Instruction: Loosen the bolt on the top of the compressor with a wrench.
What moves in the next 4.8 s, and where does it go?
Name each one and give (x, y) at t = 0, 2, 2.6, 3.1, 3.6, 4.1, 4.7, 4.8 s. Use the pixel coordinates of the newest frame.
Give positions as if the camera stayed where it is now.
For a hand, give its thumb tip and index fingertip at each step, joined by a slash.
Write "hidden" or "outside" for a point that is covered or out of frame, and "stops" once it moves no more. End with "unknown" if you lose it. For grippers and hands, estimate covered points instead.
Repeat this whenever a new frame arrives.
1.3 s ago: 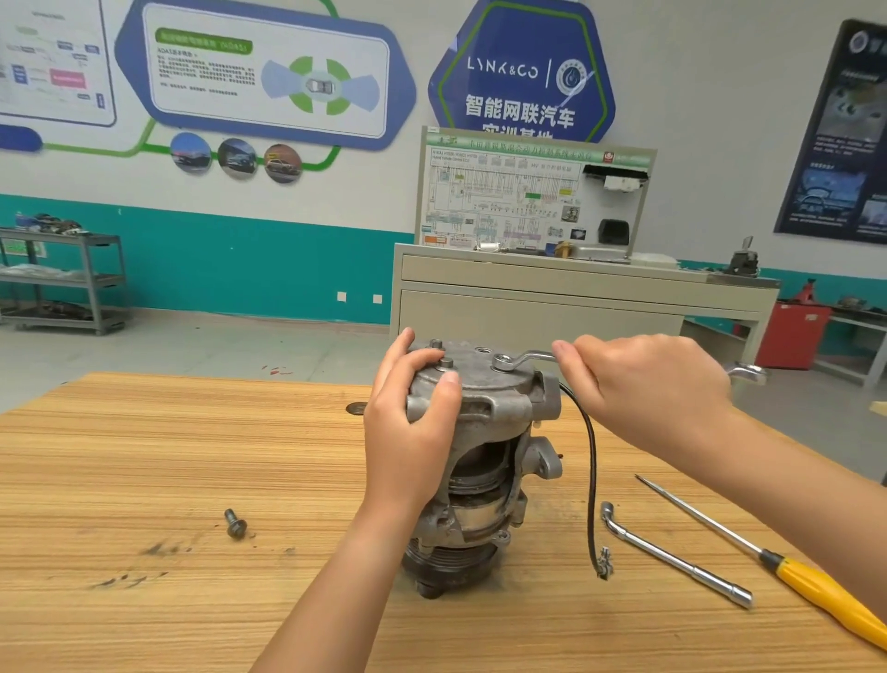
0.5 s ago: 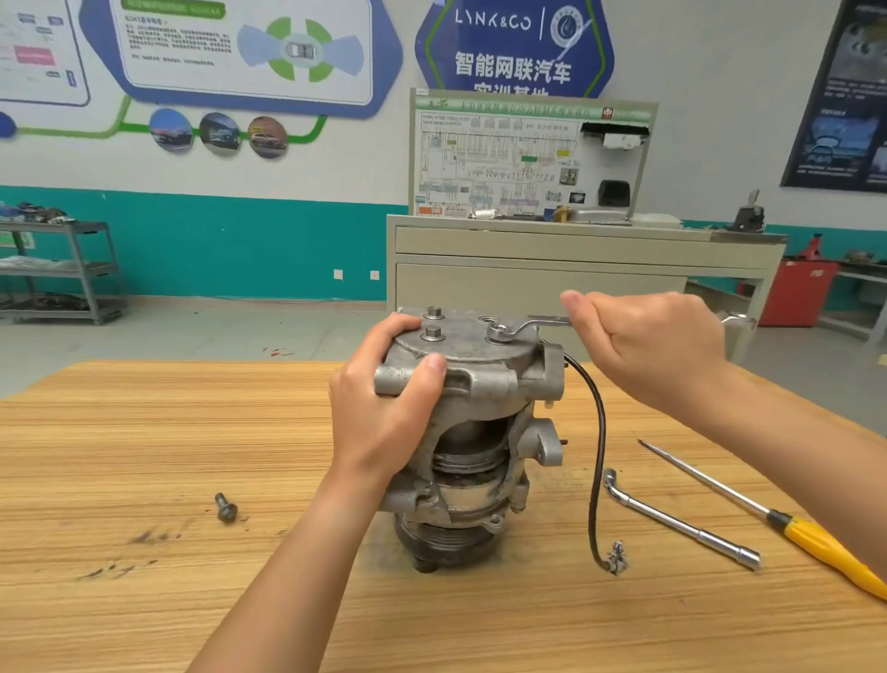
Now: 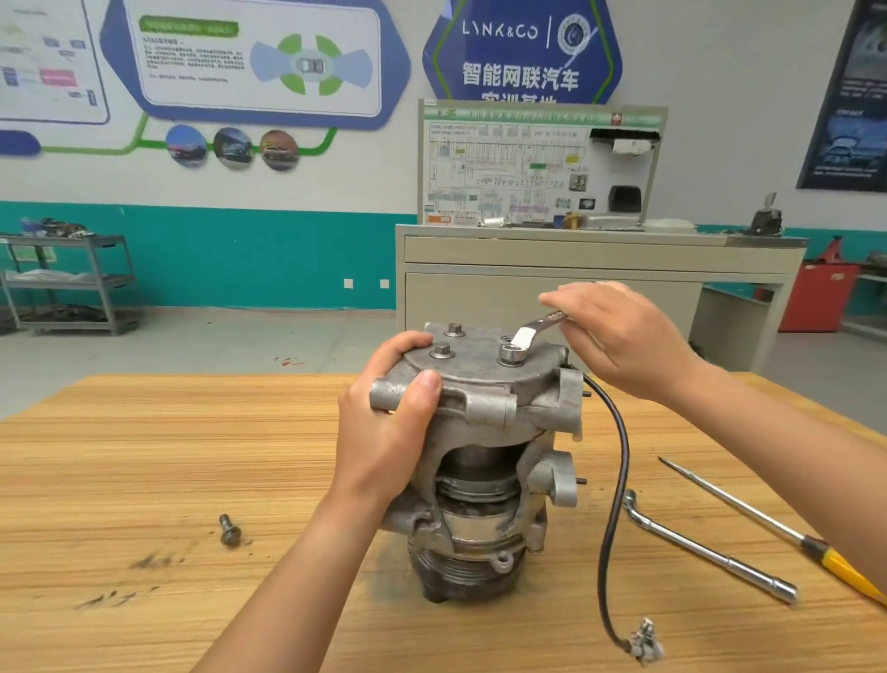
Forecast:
silver offset ring wrench: (552, 319) (631, 314) (666, 327) (637, 339) (645, 347) (645, 351) (518, 307) (497, 308)
left hand: (430, 375)/(443, 339) (466, 379)/(433, 337) (470, 383)/(436, 340) stops
right hand: (564, 316)/(548, 296) (654, 285)/(606, 301) (700, 309)/(604, 295) (665, 334)/(601, 340) (654, 355)/(614, 358) (669, 345)/(585, 313) (508, 292)/(504, 291) (474, 297)/(468, 293)

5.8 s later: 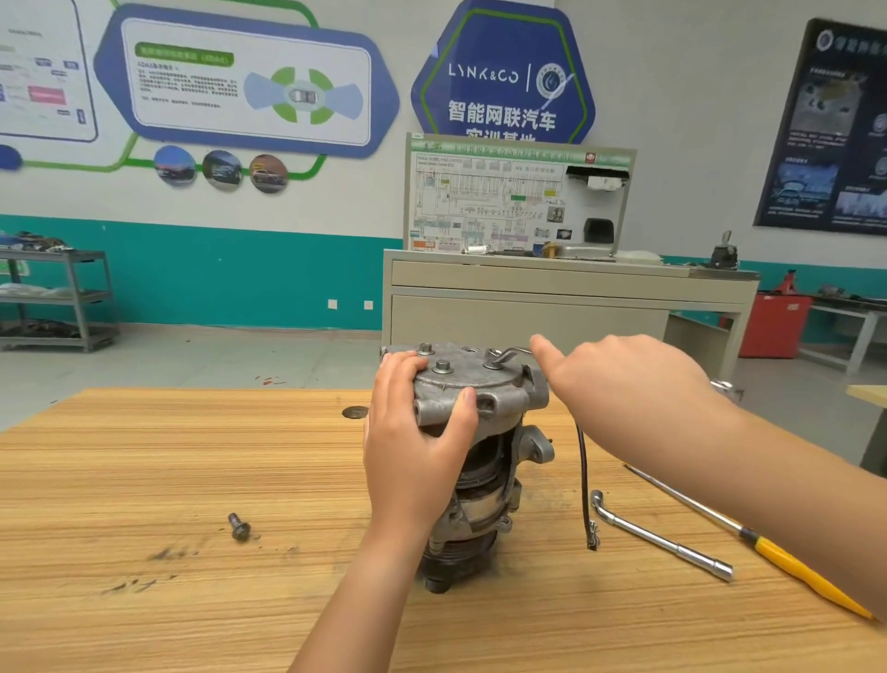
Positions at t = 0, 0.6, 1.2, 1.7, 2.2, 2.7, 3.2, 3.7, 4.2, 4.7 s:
silver offset ring wrench: (596, 368) (597, 356) (590, 342) (591, 345) (593, 336) (594, 345) (504, 329) (541, 272) (590, 361) (594, 350)
right hand: (598, 370)/(535, 321) (588, 347)/(523, 314) (587, 329)/(514, 318) (592, 333)/(528, 322) (576, 331)/(524, 319) (577, 342)/(527, 322) (504, 323)/(486, 304) (535, 288)/(530, 286) (579, 364)/(570, 361) (579, 354)/(562, 364)

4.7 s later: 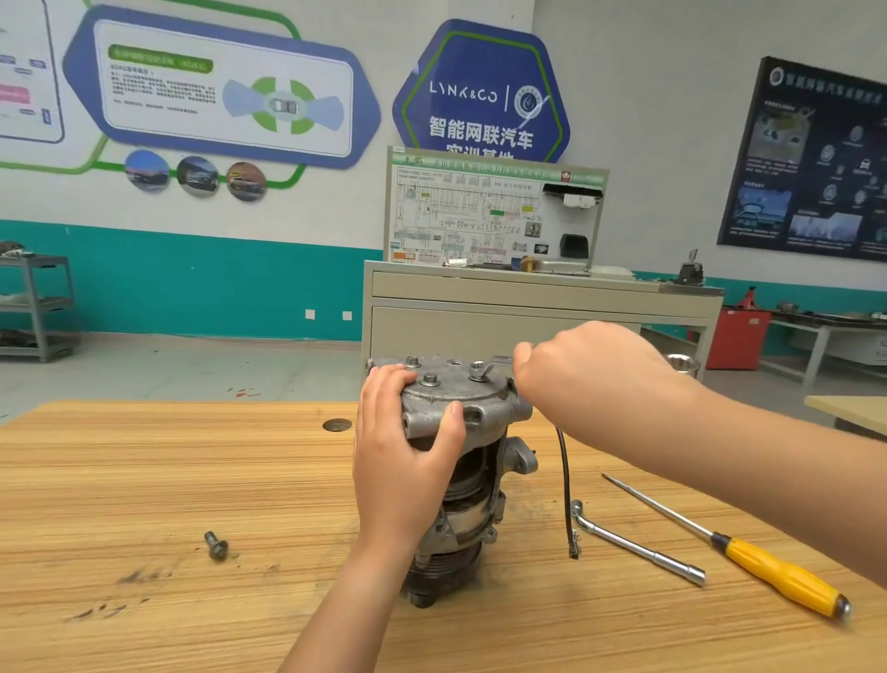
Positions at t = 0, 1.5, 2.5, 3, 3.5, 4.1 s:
silver offset ring wrench: (575, 364) (465, 338) (586, 386) (573, 385) (580, 381) (483, 284)
right hand: (562, 368)/(546, 378) (453, 330)/(429, 315) (576, 372)/(534, 342) (563, 384)/(529, 363) (588, 400)/(562, 363) (485, 272)/(478, 277)

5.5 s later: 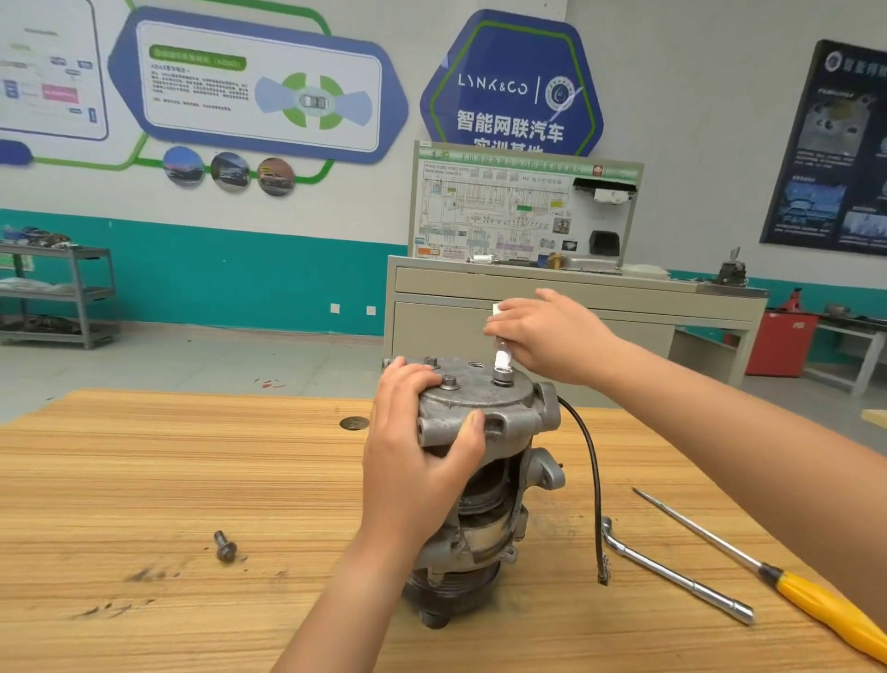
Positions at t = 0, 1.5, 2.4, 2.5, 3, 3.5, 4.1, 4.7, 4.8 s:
silver offset ring wrench: (502, 340) (548, 351) (601, 389) (597, 390) (594, 371) (595, 261) (602, 381) (596, 380) (594, 366)
left hand: (475, 411)/(449, 376) (451, 411)/(443, 378) stops
right hand: (488, 332)/(474, 324) (552, 353)/(551, 339) (574, 372)/(540, 343) (577, 375)/(539, 351) (591, 373)/(591, 371) (582, 264)/(570, 275) (594, 379)/(571, 379) (602, 381)/(567, 375) (596, 358)/(583, 373)

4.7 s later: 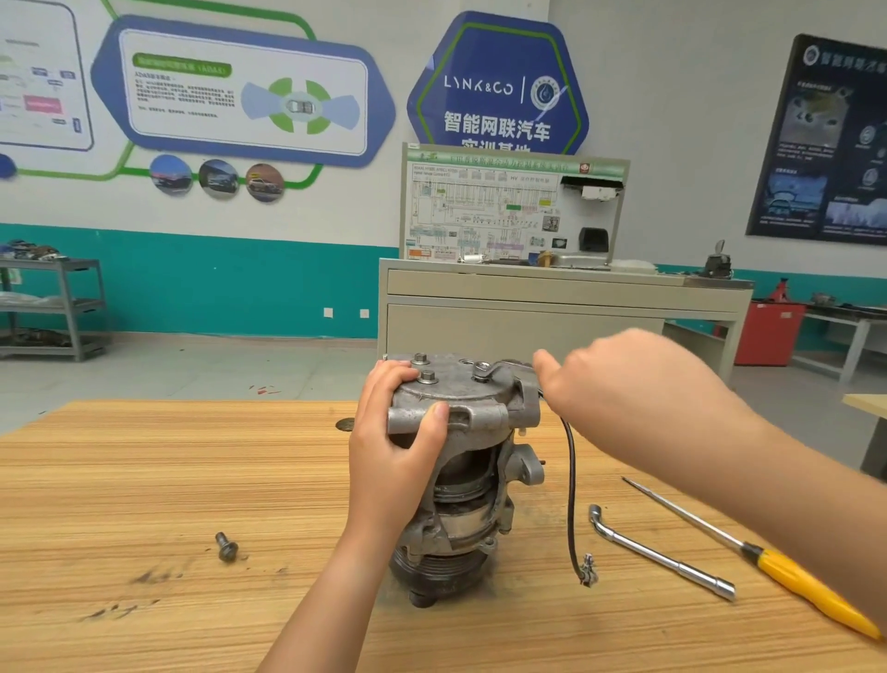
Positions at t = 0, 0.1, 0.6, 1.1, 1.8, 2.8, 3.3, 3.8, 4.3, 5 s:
silver offset ring wrench: (575, 372) (572, 359) (482, 338) (560, 271) (575, 360) (576, 356) (573, 360) (553, 350) (509, 325) (586, 321)
right hand: (580, 373)/(548, 369) (574, 351)/(563, 366) (478, 324)/(471, 321) (555, 295)/(530, 241) (570, 353)/(505, 321) (571, 354)/(527, 347) (565, 369)/(542, 371) (538, 343)/(549, 345) (512, 314)/(507, 310) (591, 319)/(595, 331)

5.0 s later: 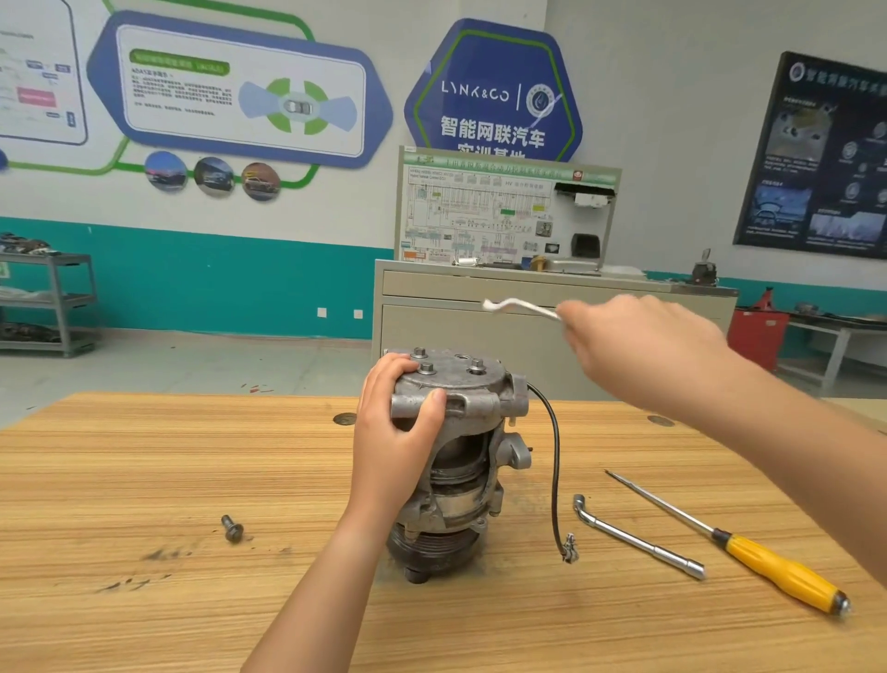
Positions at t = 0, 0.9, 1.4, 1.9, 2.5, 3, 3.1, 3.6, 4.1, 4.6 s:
silver offset ring wrench: (571, 319) (563, 367) (572, 363) (466, 319) (563, 371) (579, 365) (561, 352) (484, 319) (572, 364) (566, 369)
right hand: (576, 318)/(578, 328) (584, 367)/(543, 351) (562, 383)/(579, 380) (463, 305)/(443, 294) (542, 359)/(506, 329) (567, 376)/(572, 366) (555, 358)/(559, 357) (476, 304)/(472, 300) (563, 358)/(544, 347) (575, 372)/(545, 371)

